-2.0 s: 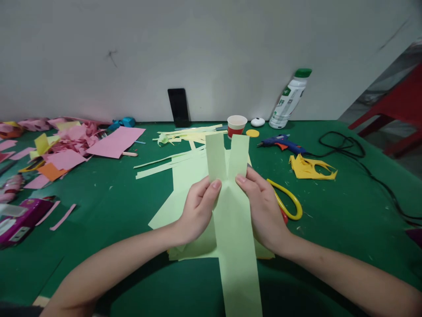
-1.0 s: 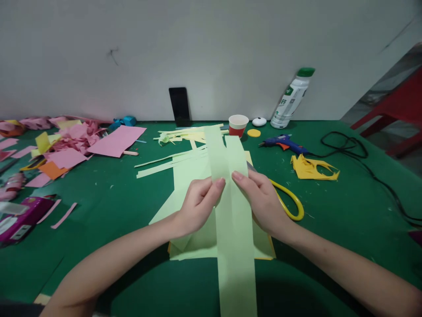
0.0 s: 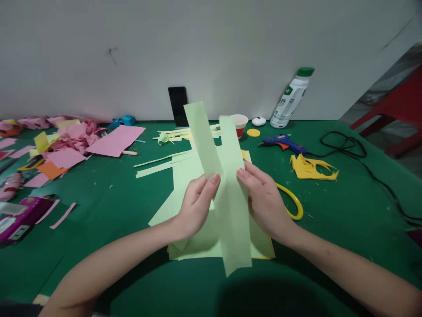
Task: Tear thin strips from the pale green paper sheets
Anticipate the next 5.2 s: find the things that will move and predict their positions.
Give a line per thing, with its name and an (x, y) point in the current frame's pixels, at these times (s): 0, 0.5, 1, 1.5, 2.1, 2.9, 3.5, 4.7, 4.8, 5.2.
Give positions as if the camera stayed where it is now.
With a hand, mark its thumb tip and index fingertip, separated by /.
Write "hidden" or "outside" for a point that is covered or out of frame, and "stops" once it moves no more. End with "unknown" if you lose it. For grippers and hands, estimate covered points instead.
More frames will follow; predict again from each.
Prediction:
pale green paper strip: (221, 189) (219, 174) (222, 194) (224, 190) (221, 193) (216, 171) (212, 164) (215, 156) (216, 156) (213, 151)
pale green paper strip: (237, 189) (240, 181) (241, 194) (243, 190) (239, 193) (235, 168) (231, 164) (237, 156) (239, 156) (232, 158)
left hand: (218, 174)/(214, 197) (219, 176)/(212, 201) (219, 175)/(210, 200) (227, 178)/(209, 202) (222, 177)/(209, 202) (221, 174)/(210, 199) (217, 169)/(205, 193) (221, 174)/(208, 201) (220, 173)/(207, 199) (215, 167)/(208, 193)
right hand: (233, 169)/(249, 189) (236, 166)/(248, 186) (235, 168)/(245, 185) (235, 165)/(242, 182) (232, 173)/(244, 194) (233, 167)/(245, 188) (232, 170)/(246, 186) (235, 168)/(254, 188) stops

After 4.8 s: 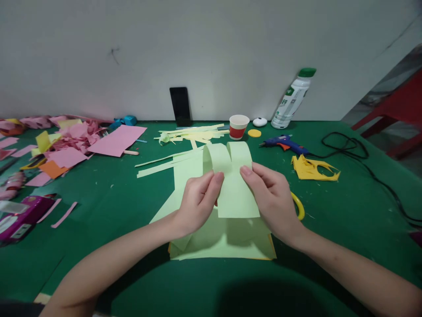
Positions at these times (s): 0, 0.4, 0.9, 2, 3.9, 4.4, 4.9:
pale green paper strip: (218, 156) (216, 151) (216, 151) (203, 152) (213, 158) (219, 113) (244, 89)
pale green paper strip: (241, 156) (234, 158) (237, 151) (255, 148) (191, 222) stops
left hand: (222, 173)/(209, 199) (218, 167)/(210, 193) (222, 171)/(211, 197) (208, 166)/(217, 191) (209, 162)/(212, 171) (219, 109)/(228, 118) (209, 125)/(217, 152)
right hand: (239, 168)/(257, 190) (236, 168)/(255, 187) (240, 169)/(257, 193) (256, 163)/(259, 188) unknown

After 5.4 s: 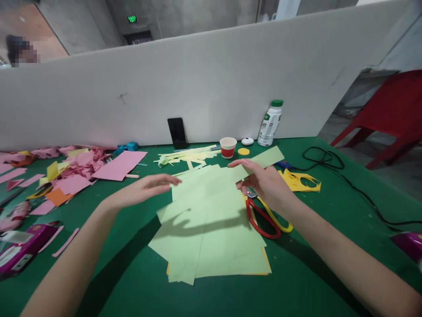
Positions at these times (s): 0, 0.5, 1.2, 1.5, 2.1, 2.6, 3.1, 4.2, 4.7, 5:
pale green paper strip: (243, 170) (245, 191) (226, 187) (210, 192) (234, 191) (232, 193) (233, 195) (193, 234) (187, 236) (188, 238)
left hand: (172, 187)/(178, 187) (234, 202)/(245, 185) (228, 193)/(239, 183) (227, 195)/(235, 192) (235, 196)/(241, 193) (231, 197)/(235, 197) (231, 199)/(237, 197) (232, 204)/(233, 211) (231, 210)/(229, 216) (236, 214)/(235, 222)
right hand: (240, 160)/(230, 168) (223, 194)/(224, 217) (230, 192)/(232, 213) (244, 186)/(242, 185) (237, 194)/(240, 202) (234, 197)/(237, 206) (233, 198)/(236, 203) (227, 198)/(236, 204) (245, 184)/(257, 194) (229, 209)/(244, 220)

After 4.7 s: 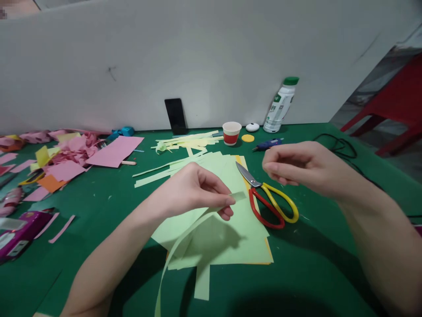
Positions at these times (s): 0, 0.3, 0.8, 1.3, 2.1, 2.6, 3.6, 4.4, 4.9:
pale green paper strip: (185, 235) (186, 237) (194, 232) (196, 224) (192, 243) (194, 239) (200, 234) (195, 244) (194, 243)
left hand: (239, 204)/(236, 211) (245, 209)/(243, 218) (244, 206)/(237, 223) (242, 211)/(236, 217) (238, 214)/(233, 225) (240, 225)/(230, 235) (231, 214)/(225, 225) (228, 222)/(221, 239) (227, 220)/(219, 235)
right hand: (256, 173)/(271, 185) (237, 204)/(253, 216) (264, 184)/(291, 198) (275, 181)/(300, 194) (241, 208)/(242, 217) (242, 218)/(246, 227) (253, 189)/(250, 195) (255, 206)/(255, 211) (236, 213)/(231, 221)

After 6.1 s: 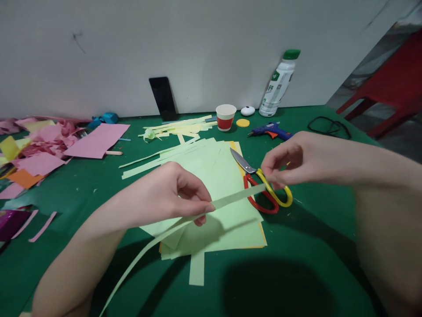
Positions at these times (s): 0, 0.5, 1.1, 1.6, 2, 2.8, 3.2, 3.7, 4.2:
pale green paper strip: (181, 224) (190, 210) (191, 229) (199, 234) (198, 230) (205, 220) (204, 222) (208, 232) (224, 224)
left hand: (215, 207)/(206, 220) (220, 200)/(218, 208) (238, 207)/(234, 226) (239, 219)/(237, 238) (234, 223)/(232, 240) (225, 220)/(218, 230) (223, 219)/(215, 231) (237, 221)/(221, 237) (251, 226)/(230, 233)
right hand: (269, 180)/(276, 186) (238, 190)/(257, 212) (246, 194)/(276, 214) (256, 196)/(294, 218) (274, 188)/(329, 211) (297, 167)/(334, 193) (290, 172)/(314, 191) (235, 214)/(250, 230) (250, 216)/(258, 232)

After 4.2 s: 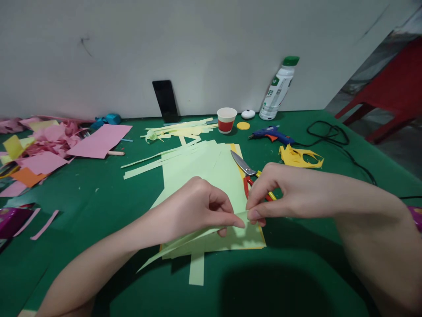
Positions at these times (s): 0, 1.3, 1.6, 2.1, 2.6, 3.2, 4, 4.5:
pale green paper strip: (224, 225) (243, 206) (233, 208) (251, 212) (254, 204) (264, 218) (248, 187) (234, 183)
left hand: (248, 227)/(229, 234) (235, 218)/(228, 229) (235, 220)/(229, 232) (234, 217)/(226, 241) (226, 214)/(221, 241) (207, 224)/(196, 238) (227, 185)/(233, 188) (212, 179)/(214, 184)
right hand: (247, 218)/(254, 233) (261, 202)/(265, 215) (234, 216)/(253, 231) (261, 215)/(286, 234) unknown

